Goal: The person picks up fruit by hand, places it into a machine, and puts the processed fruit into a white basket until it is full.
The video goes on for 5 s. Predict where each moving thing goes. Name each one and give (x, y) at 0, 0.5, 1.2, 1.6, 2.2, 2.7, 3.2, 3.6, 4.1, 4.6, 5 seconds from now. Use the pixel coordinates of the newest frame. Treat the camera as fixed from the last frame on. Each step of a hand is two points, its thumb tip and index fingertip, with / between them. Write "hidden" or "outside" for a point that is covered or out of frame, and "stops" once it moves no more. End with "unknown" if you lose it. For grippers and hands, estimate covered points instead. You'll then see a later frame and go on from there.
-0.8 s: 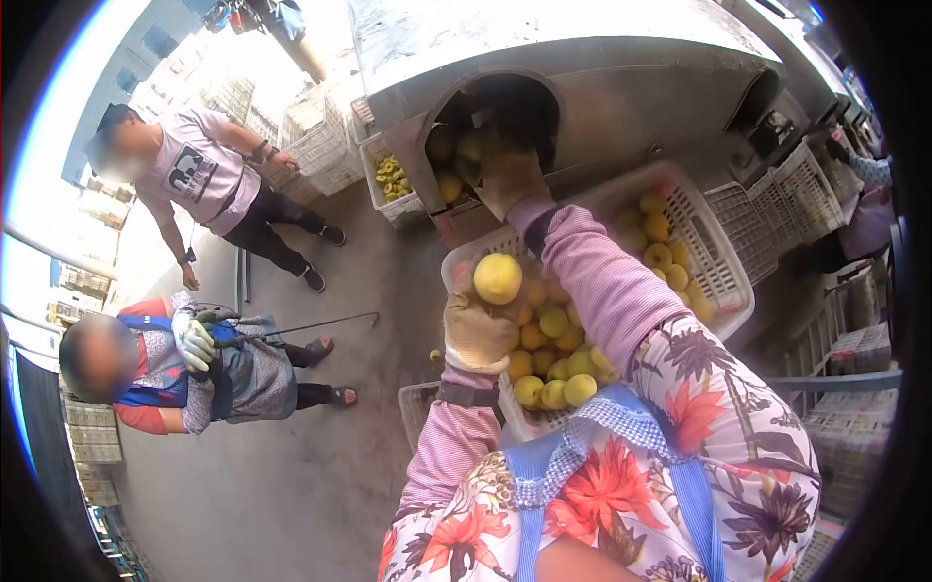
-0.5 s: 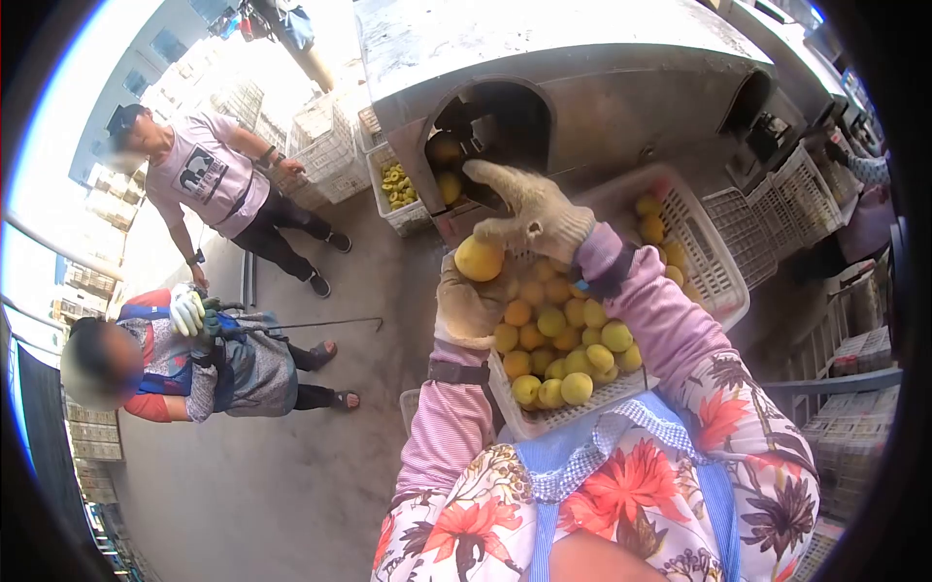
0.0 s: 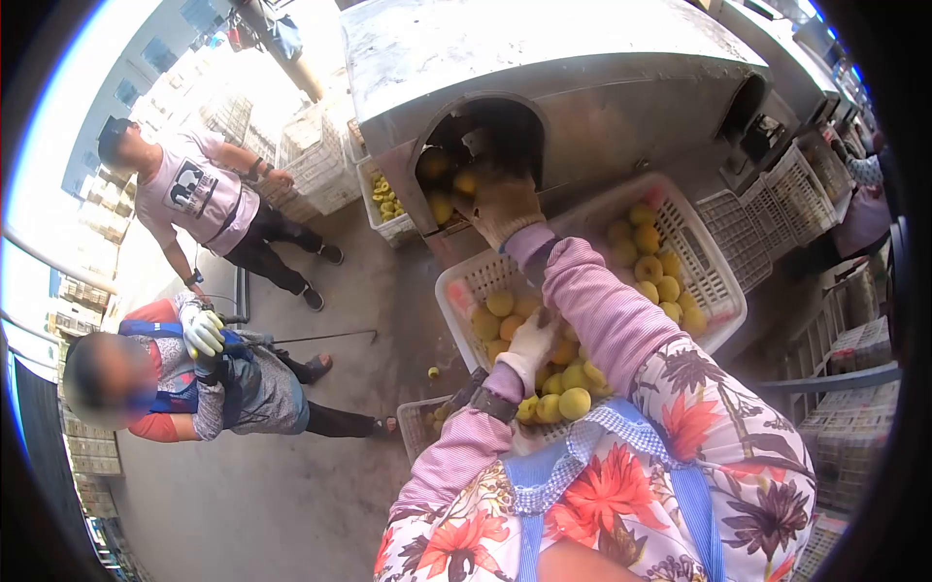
yellow-green peach: hidden hidden (481, 239) (459, 222) (411, 110) hidden hidden hidden hidden hidden hidden
large pale yellow peach: hidden (553, 312) (455, 211) (397, 174) (325, 153) (316, 140) (370, 84) (341, 24) (341, 24) (367, 49) (377, 71)
orange-yellow peach: hidden hidden (439, 265) (425, 231) (376, 208) (351, 211) (373, 189) (399, 197) (435, 195) (421, 217) (416, 222)
left hand: (559, 324)/(555, 318) (574, 359)/(553, 317) (467, 265)/(451, 256) (434, 232)/(450, 227) (371, 215)/(384, 201) (364, 200)/(348, 209) (356, 192)/(379, 181) (369, 190)/(404, 184) (411, 181)/(443, 187) (445, 220)/(422, 196) (429, 213)/(415, 212)
right hand: (455, 202)/(470, 165) (493, 188)/(490, 183) (490, 263)/(467, 229) (460, 246)/(457, 197) (410, 129)/(422, 101) (388, 226)/(391, 189) (406, 137)/(422, 105) (396, 140)/(403, 125) (431, 208)/(426, 173) (405, 135)/(412, 122) (414, 138)/(428, 109)

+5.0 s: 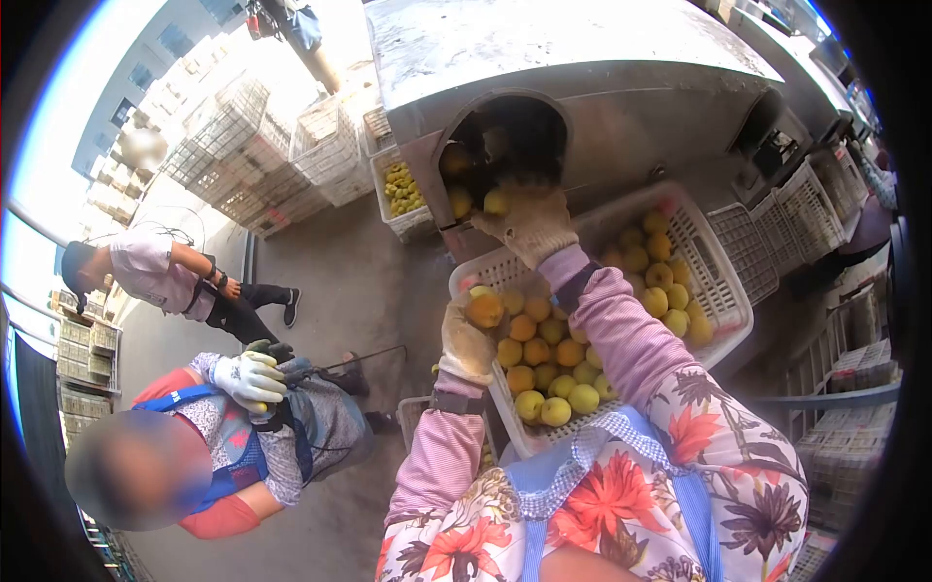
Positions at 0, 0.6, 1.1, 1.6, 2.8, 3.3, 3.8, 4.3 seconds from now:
large pale yellow peach: (497, 202) (550, 369) (491, 208) hidden hidden hidden hidden hidden
orange-yellow peach: (485, 307) (518, 359) (493, 326) (493, 326) (485, 197) hidden hidden hidden
left hand: (502, 304)/(482, 290) (501, 322)/(518, 304) (474, 294)/(488, 283) (498, 321)/(493, 300) (454, 309)/(472, 301) (465, 322)/(474, 311) (747, 518)/(764, 483) (769, 494)/(782, 469)
right hand: (486, 214)/(502, 178) (522, 341)/(520, 283) (479, 228)/(502, 182) (462, 164)/(475, 141) (475, 207)/(489, 172) (473, 184)/(497, 148) (677, 366)/(668, 347) (693, 287)/(701, 267)

